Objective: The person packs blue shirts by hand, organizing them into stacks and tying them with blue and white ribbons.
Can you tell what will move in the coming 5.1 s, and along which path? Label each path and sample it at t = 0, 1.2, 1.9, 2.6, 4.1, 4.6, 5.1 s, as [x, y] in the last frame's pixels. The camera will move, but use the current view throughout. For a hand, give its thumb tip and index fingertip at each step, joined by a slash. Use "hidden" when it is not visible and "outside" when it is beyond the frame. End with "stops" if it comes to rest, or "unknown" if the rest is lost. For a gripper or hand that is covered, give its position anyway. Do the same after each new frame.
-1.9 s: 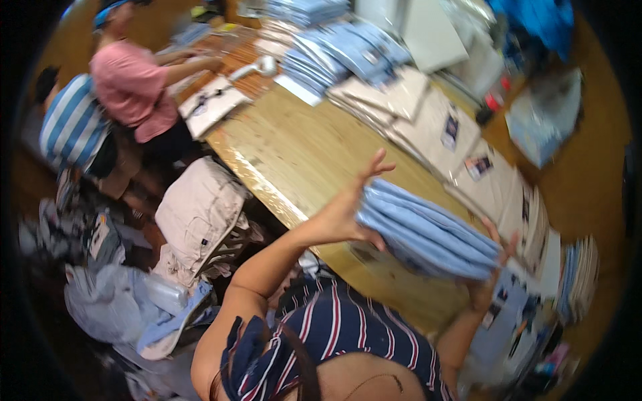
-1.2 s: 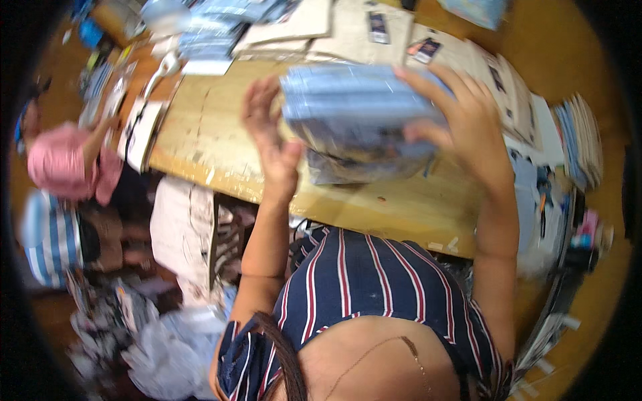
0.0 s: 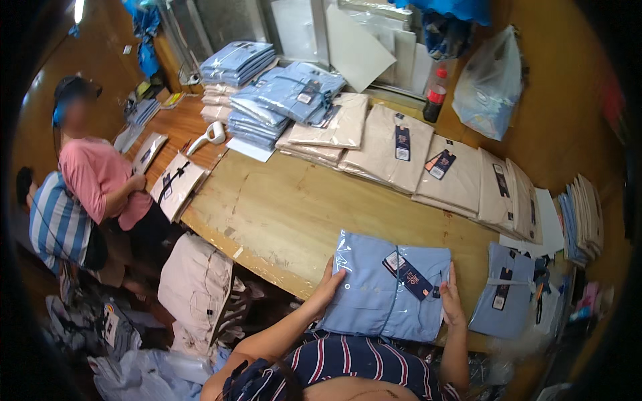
blue shirt bundle with blue ribbon: [387, 288] [385, 285] [384, 290] [389, 249] [314, 301] hidden hidden
white ribbon: [507, 283] [507, 283] [507, 283] [507, 283] [507, 283] [507, 283] [475, 278]
left hand: [348, 268]/[339, 255] [387, 236]/[371, 248] [386, 248]/[374, 248] [340, 290]/[325, 277] [277, 386]/[270, 374] [315, 357]/[328, 342] [404, 288]/[410, 271]
right hand: [440, 281]/[452, 262] [397, 238]/[407, 248] [401, 247]/[408, 256] [440, 213]/[438, 207] [341, 318]/[340, 310] [528, 313]/[535, 305] [491, 288]/[502, 278]

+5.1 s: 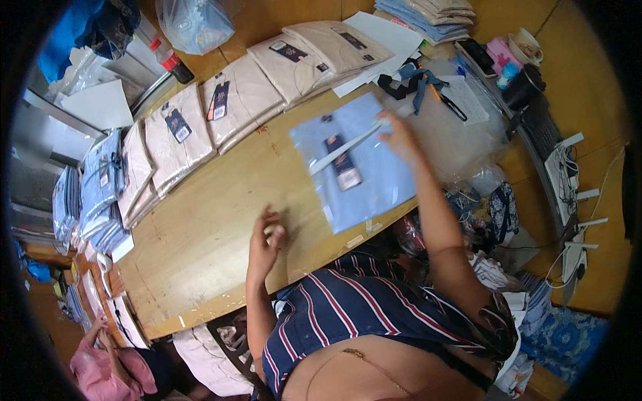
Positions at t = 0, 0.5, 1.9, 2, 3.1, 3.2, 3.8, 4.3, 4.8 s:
blue shirt bundle with white ribbon: [351, 162] [273, 245] [235, 247] [235, 246] [236, 246] [237, 245] [244, 251] stops
white ribbon: [346, 147] [266, 243] [256, 228] [256, 227] [266, 231] [271, 225] [255, 229] [263, 225] [247, 247]
left hand: [281, 228]/[272, 209] [237, 261]/[236, 257] [259, 227]/[255, 220] [259, 227]/[256, 220] [262, 229]/[261, 227] [263, 227]/[262, 226] [219, 227]/[214, 223] [284, 212]/[277, 204] [287, 216]/[286, 213]
right hand: [379, 137]/[379, 119] [305, 229]/[307, 218] [280, 225]/[282, 219] [280, 224]/[282, 219] [313, 208]/[312, 202] [322, 192]/[322, 188] [322, 173]/[314, 163] [294, 208]/[293, 205] [273, 255]/[244, 252]

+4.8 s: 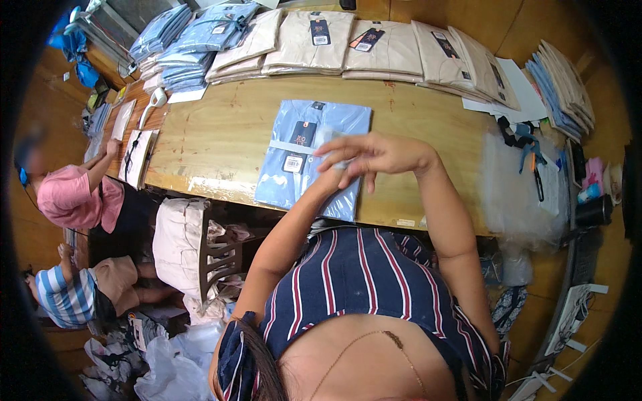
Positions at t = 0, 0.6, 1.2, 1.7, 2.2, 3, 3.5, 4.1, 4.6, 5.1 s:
blue shirt bundle with white ribbon: [315, 157] [321, 163] [332, 164] [352, 166] [356, 170] [361, 171] [343, 168] [334, 167] [335, 166] [281, 134]
white ribbon: [326, 150] [351, 154] [348, 161] [363, 151] [372, 170] [365, 180] [365, 188] [367, 185] [381, 166] [315, 131]
left hand: [365, 161]/[365, 159] [368, 163]/[365, 162] [369, 171]/[374, 168] [390, 163]/[384, 163] [398, 180]/[393, 173] [391, 188]/[394, 183] [394, 184]/[392, 177] [393, 179]/[388, 175] [391, 176]/[388, 170] [247, 155]/[234, 138]
right hand: [348, 170]/[323, 150] [372, 185]/[372, 183] [386, 160]/[376, 156] [403, 185]/[402, 181] [392, 167]/[389, 165] [402, 180]/[399, 170] [400, 175]/[396, 175] [406, 171]/[402, 166] [418, 156]/[418, 153] [337, 150]/[342, 130]

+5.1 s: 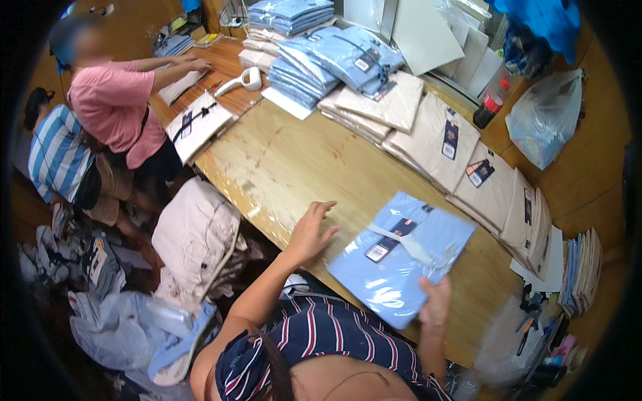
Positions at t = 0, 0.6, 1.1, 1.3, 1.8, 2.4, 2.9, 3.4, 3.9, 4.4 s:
blue shirt bundle with white ribbon: [401, 258] [365, 60] [340, 47] [334, 47] [328, 41] [340, 39] [333, 42] [328, 51] [291, 107] [292, 147]
white ribbon: [411, 248] [370, 53] [347, 38] [343, 40] [336, 35] [346, 33] [344, 35] [339, 41] [304, 96] [292, 133]
tall stack of packaged blue shirts: [326, 67] [326, 67] [326, 67] [326, 67] [326, 67] [326, 67] [305, 79] [305, 88] [266, 154] [243, 163]
left hand: [337, 228]/[332, 204] [281, 97]/[273, 84] [303, 38]/[299, 41] [283, 33]/[274, 37] [279, 36]/[285, 48] [291, 31]/[283, 33] [278, 46]/[281, 64] [289, 62]/[290, 70] [236, 138]/[246, 145] [216, 175]/[228, 180]
right hand: [422, 279]/[431, 258] [394, 69]/[396, 74] [367, 51]/[376, 50] [355, 46]/[376, 50] [345, 40]/[371, 47] [371, 38]/[367, 49] [352, 44]/[353, 55] [346, 55]/[347, 63] [314, 107]/[320, 112] [326, 127]/[329, 120]

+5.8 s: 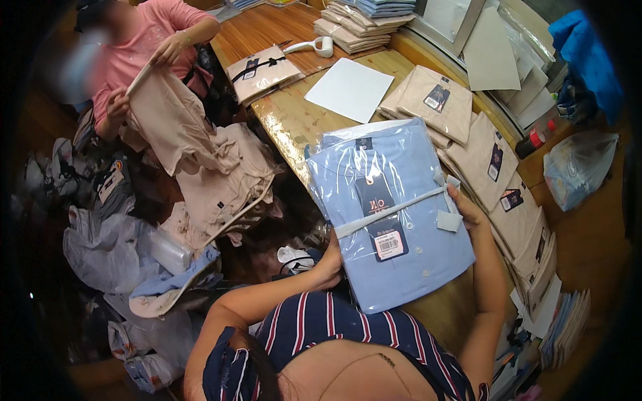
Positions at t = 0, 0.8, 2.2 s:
tall stack of packaged blue shirts: [331, 190] [335, 203] [345, 199]
left hand: [342, 227]/[352, 223] [338, 208]/[360, 210] [341, 216]/[339, 210]
right hand: [447, 179]/[428, 185] [458, 183]/[432, 186] [467, 244]/[450, 236]

